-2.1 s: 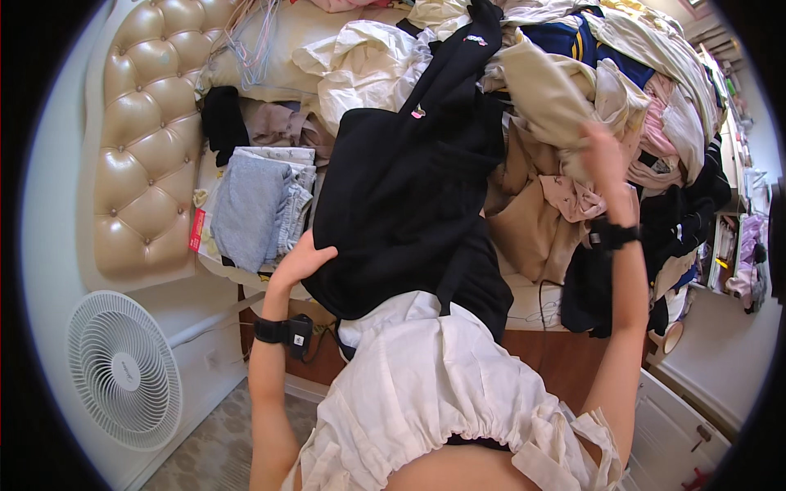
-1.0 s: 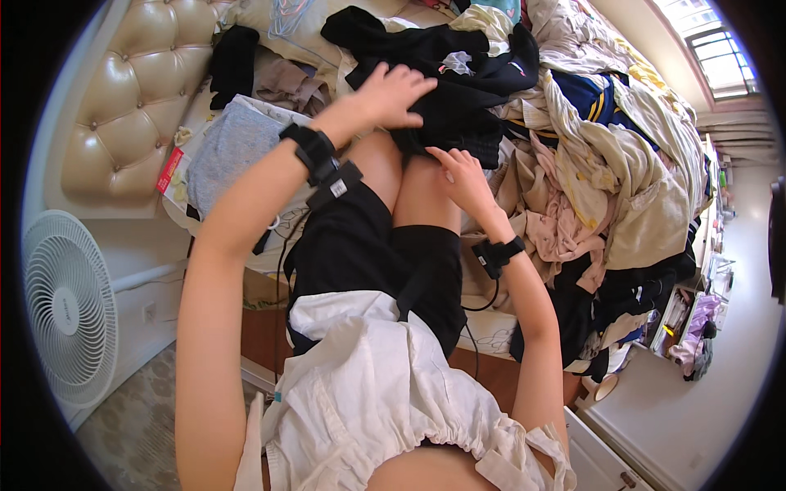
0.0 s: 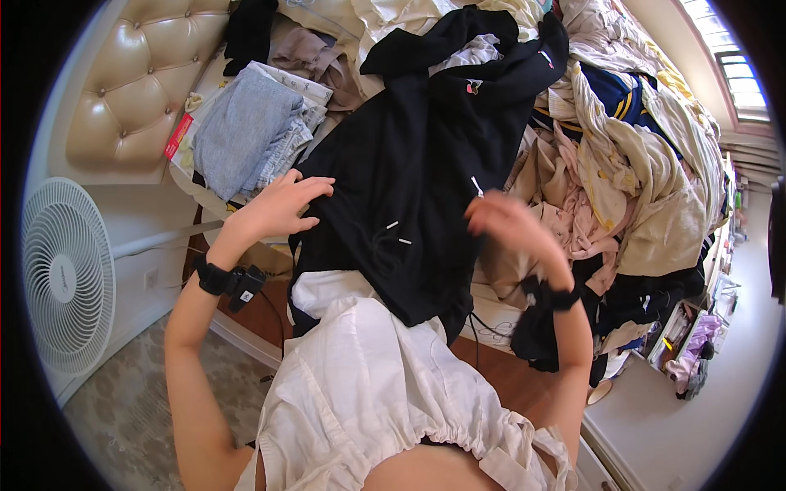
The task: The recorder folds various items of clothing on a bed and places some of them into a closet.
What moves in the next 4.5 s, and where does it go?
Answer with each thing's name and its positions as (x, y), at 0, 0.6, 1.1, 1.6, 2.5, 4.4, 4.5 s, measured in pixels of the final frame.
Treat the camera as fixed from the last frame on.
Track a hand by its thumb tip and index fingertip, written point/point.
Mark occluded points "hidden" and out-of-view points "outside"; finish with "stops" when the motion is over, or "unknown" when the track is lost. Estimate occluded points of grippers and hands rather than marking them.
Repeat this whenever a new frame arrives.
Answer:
black sweatpants with puppy prints: (418, 172) (414, 174) (403, 150) (386, 112) (415, 138) (410, 185) (410, 184)
left hand: (317, 218)/(329, 199) (333, 162)/(314, 145) (335, 161)/(328, 153) (303, 163)/(289, 147) (441, 271)/(452, 251) (314, 197)/(299, 182) (318, 196)/(302, 182)
right hand: (483, 222)/(477, 217) (491, 75)/(490, 44) (501, 4)/outside outside (528, 123)/(524, 120) (510, 38)/(500, 41) (499, 37)/(489, 41)

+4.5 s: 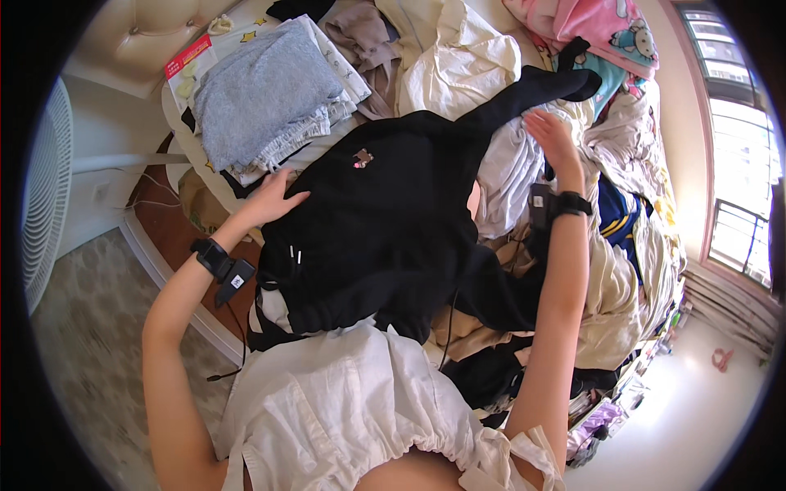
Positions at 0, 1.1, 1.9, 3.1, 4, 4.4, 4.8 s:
black sweatpants with puppy prints: (399, 215) (364, 248) (369, 213) (467, 223) (450, 200) (446, 209) (466, 216)
left hand: (304, 193)/(291, 168) (222, 368)/(248, 353) (249, 326)/(249, 304) (312, 124)/(308, 115) (328, 117)/(355, 89) (269, 242)/(314, 217) (265, 263)/(317, 245)
right hand: (545, 115)/(533, 111) (473, 100)/(489, 106) (516, 86)/(513, 93) (690, 306)/(689, 296) (604, 229)/(600, 221) (560, 266)/(568, 258) (603, 347)/(599, 338)

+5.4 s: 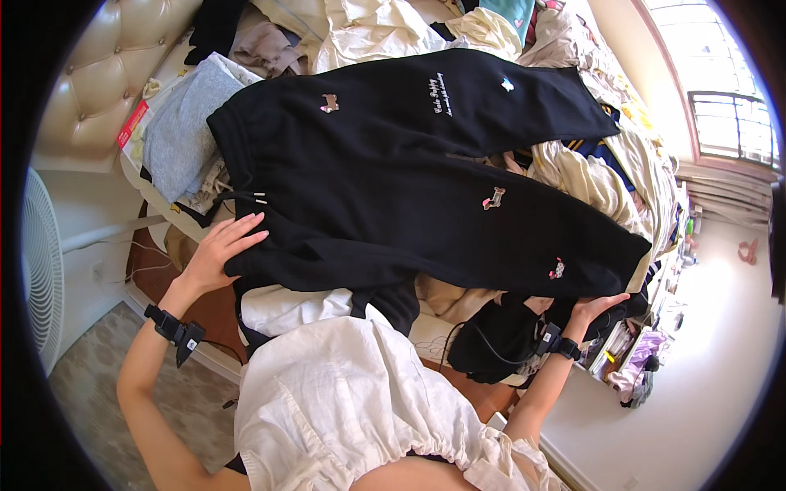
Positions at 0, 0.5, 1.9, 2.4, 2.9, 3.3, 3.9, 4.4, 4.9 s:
black sweatpants with puppy prints: (411, 172) (391, 151) (368, 117) (372, 131) (379, 149) (375, 147) (360, 152) (306, 174) (314, 166)
left hand: (243, 272)/(266, 234) (184, 158)/(196, 150) (223, 178)/(207, 178) (222, 189)/(233, 199) (232, 213)/(239, 229) (233, 198)/(241, 196) (145, 212)/(176, 184) (117, 196)/(157, 166) (139, 171)/(175, 167)
right hand: (628, 292)/(617, 267) (670, 253)/(668, 250) (532, 73)/(546, 55) (363, 218)/(341, 169) (377, 225)/(354, 203) (302, 259)/(277, 189) (194, 252)/(176, 164) (126, 261)/(116, 268) (303, 168)/(262, 175)

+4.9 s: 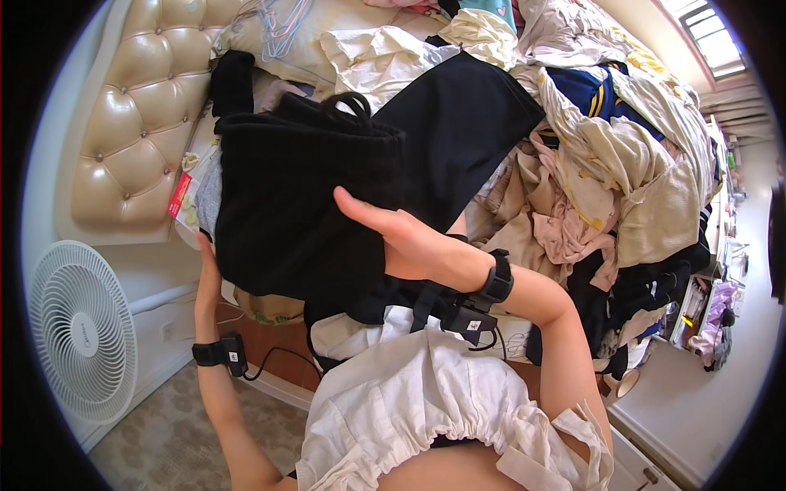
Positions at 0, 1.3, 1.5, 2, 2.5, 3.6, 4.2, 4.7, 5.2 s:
black sweatpants with puppy prints: (356, 196) (379, 204) (381, 203) (382, 192) (368, 147) (428, 169) (409, 167) (408, 166) (390, 189)
left hand: (199, 232)/(231, 224) (208, 235)/(228, 213) (214, 242)/(232, 217) (299, 242)/(284, 201) (466, 202)/(418, 111) (368, 168)/(347, 144) (322, 168)/(312, 165) (331, 157)/(320, 168) (291, 192)/(303, 173)
right hand: (341, 196)/(309, 211) (516, 132)/(516, 137) (515, 123)/(518, 132) (507, 102)/(539, 93) (440, 114)/(432, 106) (524, 104)/(508, 106) (501, 149)/(511, 147) (458, 242)/(424, 213) (429, 279)/(408, 268)

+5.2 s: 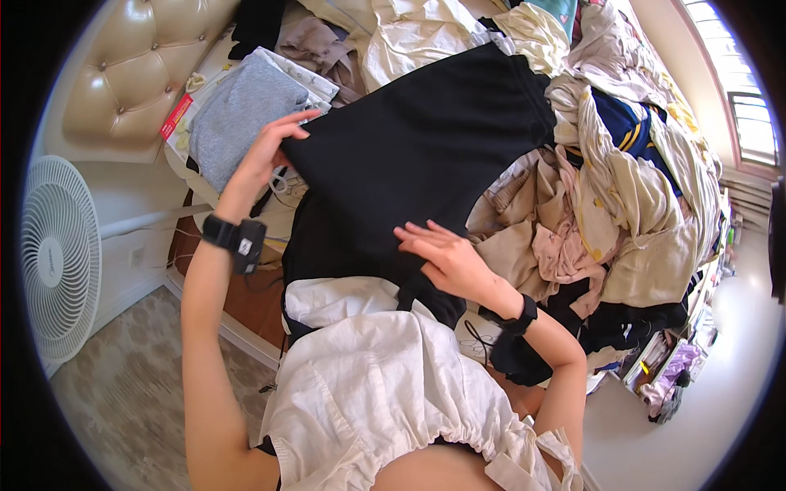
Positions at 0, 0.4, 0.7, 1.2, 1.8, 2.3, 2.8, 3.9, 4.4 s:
black sweatpants with puppy prints: (411, 160) (361, 209) (388, 193) (431, 157) (424, 171) (422, 167) (429, 188) (420, 224) (380, 192)
left hand: (302, 134)/(320, 117) (190, 233)/(202, 221) (193, 137)/(217, 132) (434, 60)/(413, 61) (426, 90)/(425, 103) (426, 98)/(418, 105) (413, 162)/(407, 150) (399, 210)/(416, 159) (285, 194)/(324, 171)
right hand: (426, 265)/(407, 248) (376, 322)/(346, 315) (418, 277)/(392, 261) (522, 191)/(498, 175) (482, 181)/(479, 172) (481, 176)/(474, 171) (496, 171)/(484, 168) (447, 177)/(424, 104) (450, 173)/(436, 123)

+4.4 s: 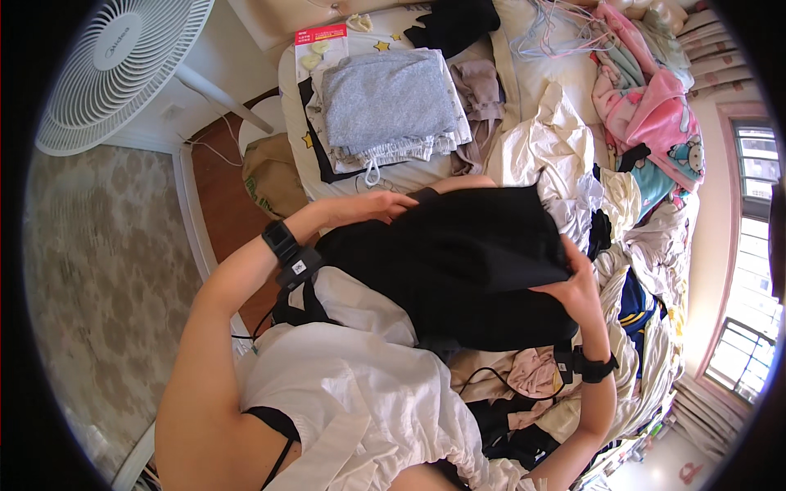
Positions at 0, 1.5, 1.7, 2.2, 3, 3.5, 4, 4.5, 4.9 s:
black sweatpants with puppy prints: (473, 258) (467, 206) (475, 167) (393, 100) (413, 101) (416, 111) stops
black garment with white seams: (557, 446) (557, 446) (557, 446) (557, 446) (557, 446) (557, 446) (557, 446) (570, 478) (582, 476)
left hand: (394, 199)/(422, 199) (405, 155)/(434, 127) (406, 111)/(435, 76) (341, 80)/(328, 62) (361, 96)/(377, 57) (366, 122)/(389, 85) (377, 126)/(403, 89) unknown
right hand: (532, 281)/(542, 239) (513, 260)/(524, 244) (522, 239)/(541, 224) (397, 128)/(421, 142) (393, 110)/(418, 127) (593, 338)/(601, 343) (469, 412)/(470, 421) (529, 443)/(522, 447) (558, 402)/(549, 401)

